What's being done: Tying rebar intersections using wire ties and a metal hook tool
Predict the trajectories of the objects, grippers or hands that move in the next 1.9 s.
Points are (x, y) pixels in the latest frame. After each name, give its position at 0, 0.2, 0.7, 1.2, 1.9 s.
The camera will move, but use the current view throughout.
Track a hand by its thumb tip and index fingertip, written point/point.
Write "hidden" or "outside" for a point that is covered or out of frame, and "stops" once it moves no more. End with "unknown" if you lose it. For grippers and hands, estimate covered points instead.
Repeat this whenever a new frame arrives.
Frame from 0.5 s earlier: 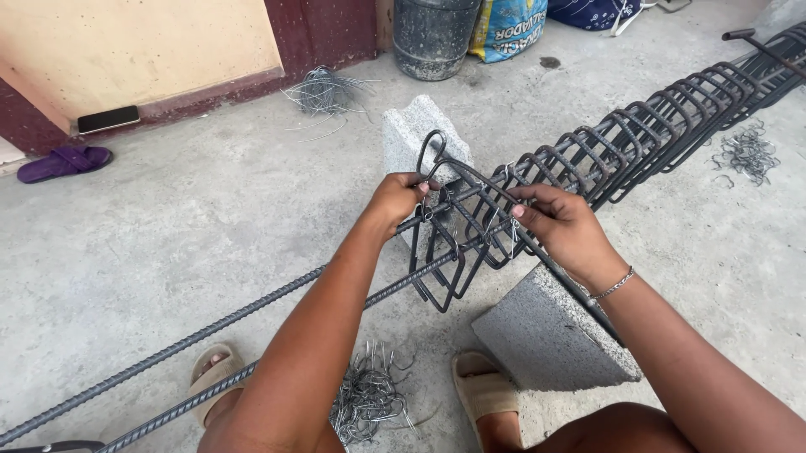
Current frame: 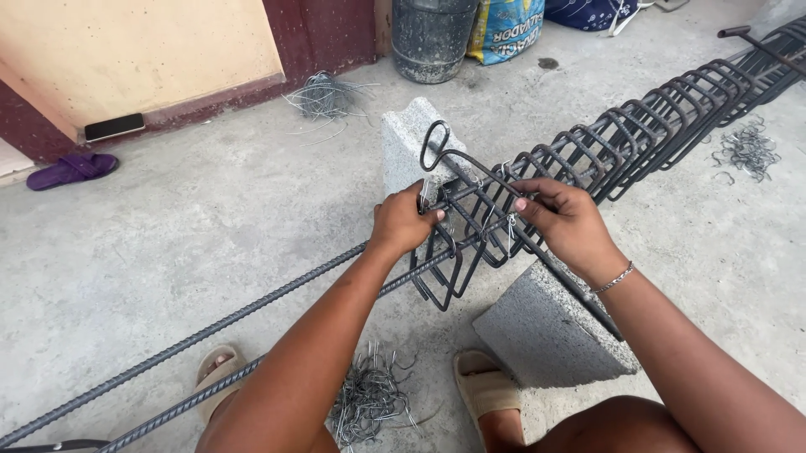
left hand: (442, 216)/(426, 187) (436, 211)/(427, 189) (431, 209)/(436, 189) (429, 211)/(438, 193) (462, 260)/(418, 204)
right hand: (515, 206)/(509, 186) (517, 207)/(510, 186) (522, 208)/(516, 188) (525, 211)/(520, 192) (533, 210)/(530, 192)

